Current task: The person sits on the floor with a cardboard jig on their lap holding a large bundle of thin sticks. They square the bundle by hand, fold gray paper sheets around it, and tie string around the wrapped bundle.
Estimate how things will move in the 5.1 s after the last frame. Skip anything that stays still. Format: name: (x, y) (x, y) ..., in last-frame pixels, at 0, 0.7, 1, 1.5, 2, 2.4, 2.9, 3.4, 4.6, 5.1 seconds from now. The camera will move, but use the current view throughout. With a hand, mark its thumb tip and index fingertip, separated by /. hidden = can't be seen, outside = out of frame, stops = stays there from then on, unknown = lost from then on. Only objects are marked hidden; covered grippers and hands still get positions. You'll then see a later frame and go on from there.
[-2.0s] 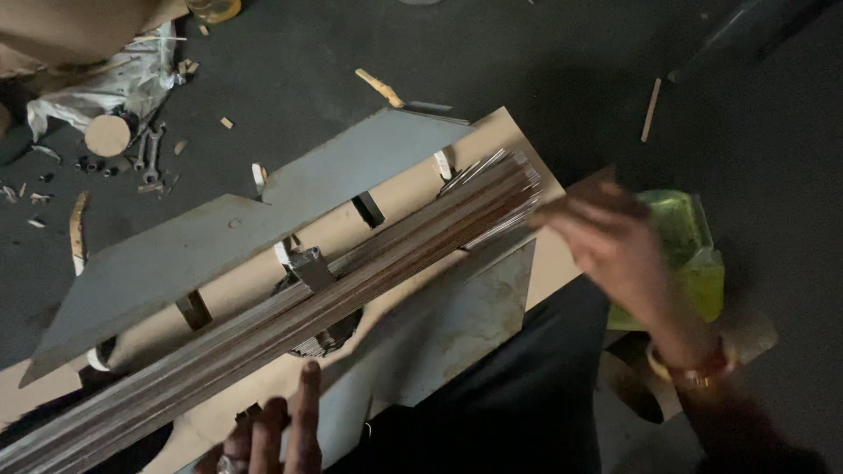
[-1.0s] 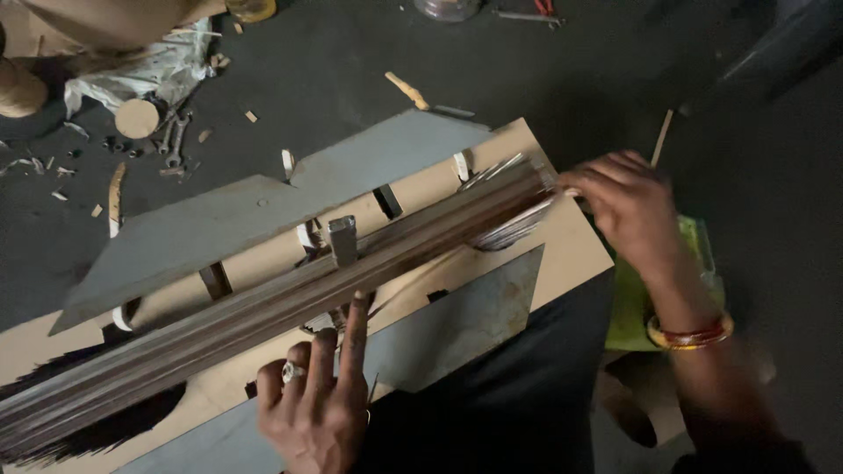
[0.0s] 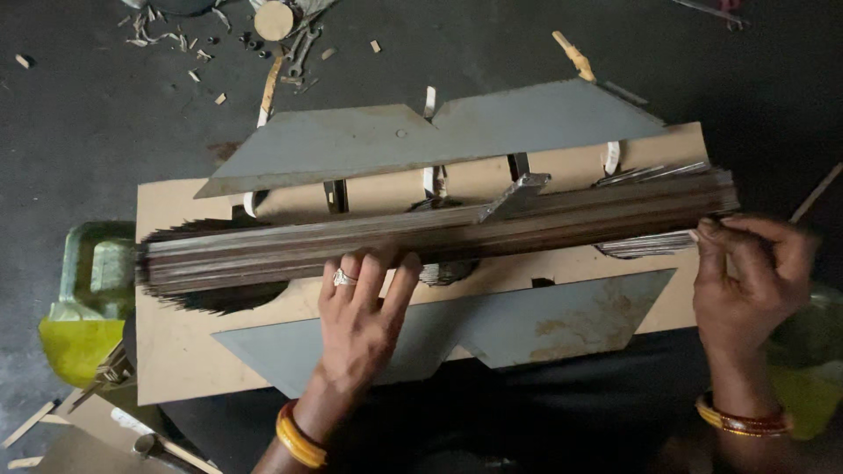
gray notched metal sheet: (454, 323) (454, 323) (454, 323) (454, 323) (454, 323) (454, 323) (456, 315) (457, 314) (399, 258) (393, 261)
left hand: (399, 285)/(410, 253) (280, 282)/(288, 273) (273, 288)/(284, 275) (263, 287)/(276, 280) (266, 288)/(274, 285) (436, 383)/(413, 305) (438, 382)/(408, 302) (292, 359)/(302, 335) (133, 281)/(134, 279) (142, 295)/(117, 293)
right hand: (697, 234)/(707, 237) (699, 233)/(688, 234) (686, 236)/(674, 237) (673, 240)/(666, 247) (663, 241)/(657, 248) (502, 341)/(513, 291) (485, 347)/(501, 281) (553, 343)/(550, 316) (475, 283)/(480, 261) (476, 279)/(484, 256)

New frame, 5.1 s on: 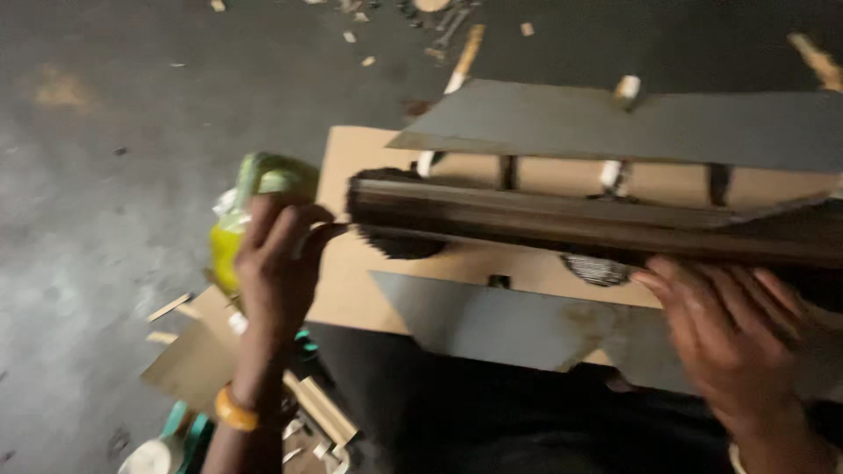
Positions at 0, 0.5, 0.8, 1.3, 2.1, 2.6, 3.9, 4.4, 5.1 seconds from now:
gray notched metal sheet: (553, 250) (538, 251) (537, 250) (557, 254) (564, 256) (577, 256) hidden hidden hidden
gray notched metal sheet with rust spots: (595, 329) (595, 329) (595, 329) (595, 329) (595, 329) (595, 329) (600, 326) (580, 329) (680, 293)
left hand: (338, 226)/(325, 219) (374, 233)/(362, 240) (375, 235)/(362, 240) (378, 232)/(388, 229) (398, 241)/(401, 237) (396, 234)/(405, 231) (563, 374)/(538, 292) (489, 335)/(531, 324) (537, 296)/(589, 271)
right hand: (646, 290)/(666, 268) (681, 279)/(710, 281) (683, 273)/(709, 288) (729, 280)/(718, 268) (730, 278)/(725, 285) (720, 284)/(716, 274) (618, 378)/(655, 304) (610, 369)/(630, 335) outside

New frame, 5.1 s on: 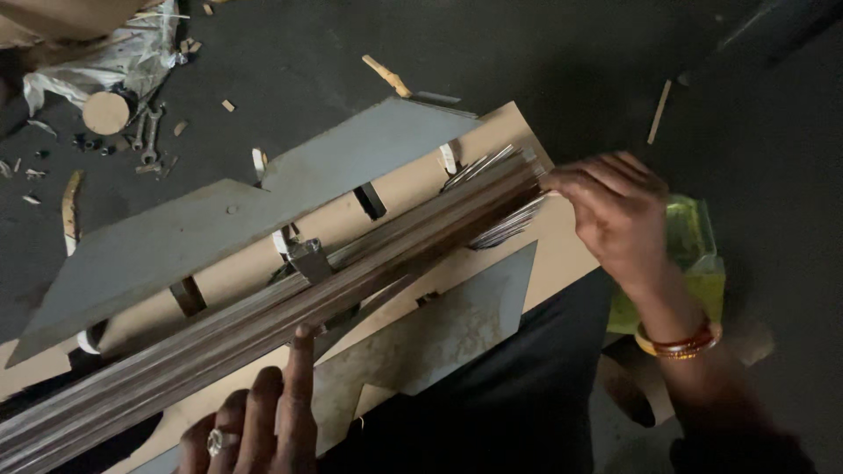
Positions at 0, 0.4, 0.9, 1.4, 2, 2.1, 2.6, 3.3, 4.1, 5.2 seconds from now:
gray notched metal sheet with rust spots: (362, 313) (368, 314) (342, 316) (328, 314) (331, 299) (325, 301) (323, 305) (327, 303) (334, 306) (329, 332)
left hand: (268, 390)/(299, 336) (301, 367)/(315, 319) (287, 358)/(292, 318) (279, 356)/(274, 342) (276, 348)/(275, 327) (260, 363)/(263, 328) (192, 375)/(185, 378) (184, 388)/(193, 375) (193, 395)/(189, 375) (232, 440)/(221, 414)
right hand: (562, 175)/(550, 179) (574, 179)/(560, 178) (571, 188)/(554, 175) (555, 186)/(559, 191) (544, 182)/(551, 188) (543, 184)/(550, 187) (542, 191)/(539, 193) (536, 197)/(534, 204) (537, 204)/(534, 209) (541, 212)/(544, 212)

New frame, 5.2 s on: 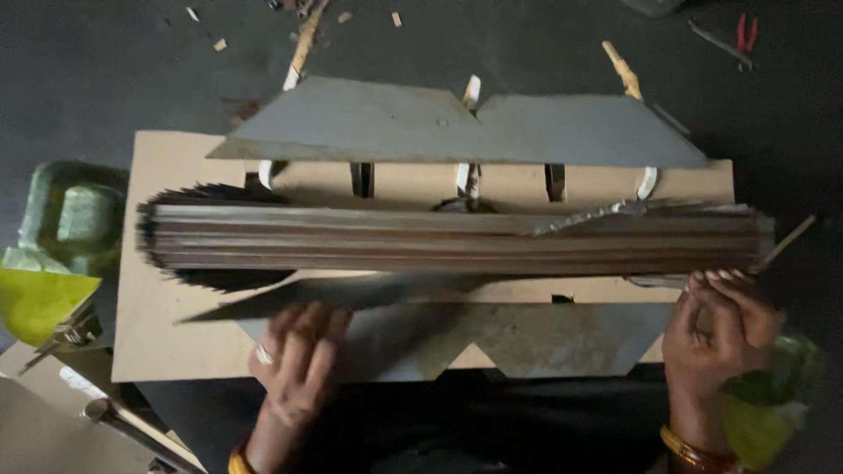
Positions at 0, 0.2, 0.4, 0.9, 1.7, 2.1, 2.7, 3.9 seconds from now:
gray notched metal sheet with rust spots: (454, 286) (449, 293) (450, 302) (463, 289) (474, 268) (449, 318) (458, 336) (453, 331)
left hand: (334, 333)/(342, 307) (342, 340)/(350, 320) (350, 351)/(353, 335) (340, 316)/(347, 287) (335, 288)/(354, 274) (354, 373)/(365, 346) (297, 390)/(309, 371) (418, 377)/(405, 307)
right hand: (696, 285)/(697, 287) (699, 287)/(700, 287) (704, 297)/(706, 299) (704, 294)/(704, 294) (641, 281)/(654, 266) (611, 279)/(610, 275) (561, 371)/(535, 343) (478, 386)/(486, 347)

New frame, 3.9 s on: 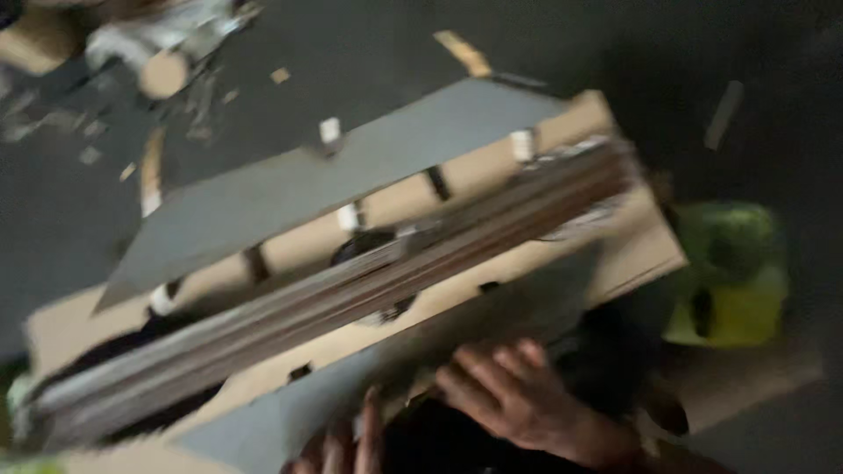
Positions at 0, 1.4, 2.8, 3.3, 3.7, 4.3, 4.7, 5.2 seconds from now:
gray notched metal sheet with rust spots: (408, 355) (441, 294) (405, 285) (404, 281) (409, 282) (407, 290) (410, 289) hidden
left hand: (397, 411)/(356, 353) (376, 331)/(381, 290) (279, 344)/(278, 336) (221, 370)/(229, 358) (217, 376)/(227, 356) (231, 382)/(225, 363) (233, 371)/(229, 366) (420, 398)/(376, 330)
right hand: (451, 397)/(438, 359) (657, 181)/(645, 183) (632, 200)/(633, 195) (630, 189)/(630, 197) (619, 193)/(621, 203) (615, 206)/(619, 208) (617, 209)/(618, 210) (472, 345)/(458, 277)

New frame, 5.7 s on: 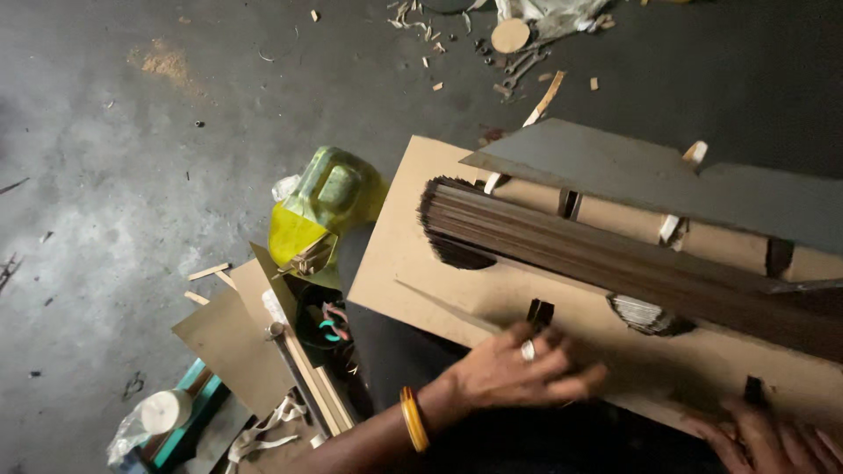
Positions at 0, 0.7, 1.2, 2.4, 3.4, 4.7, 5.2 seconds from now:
gray notched metal sheet with rust patch: (619, 390) (592, 311) (614, 295) (619, 299) hidden hidden hidden
gray notched trapezoid metal sheet: (688, 190) (688, 190) (688, 190) (688, 190) (688, 190) (705, 180) outside
left hand: (569, 380)/(609, 376) (426, 234)/(427, 226) (419, 232)/(422, 227) (458, 255)/(466, 250) (594, 204)/(611, 146) (607, 201)/(634, 136) (661, 125)/outside
right hand: (701, 434)/(746, 407) (696, 401)/(717, 387) (723, 362)/(756, 349) (784, 357)/(776, 356) outside outside outside

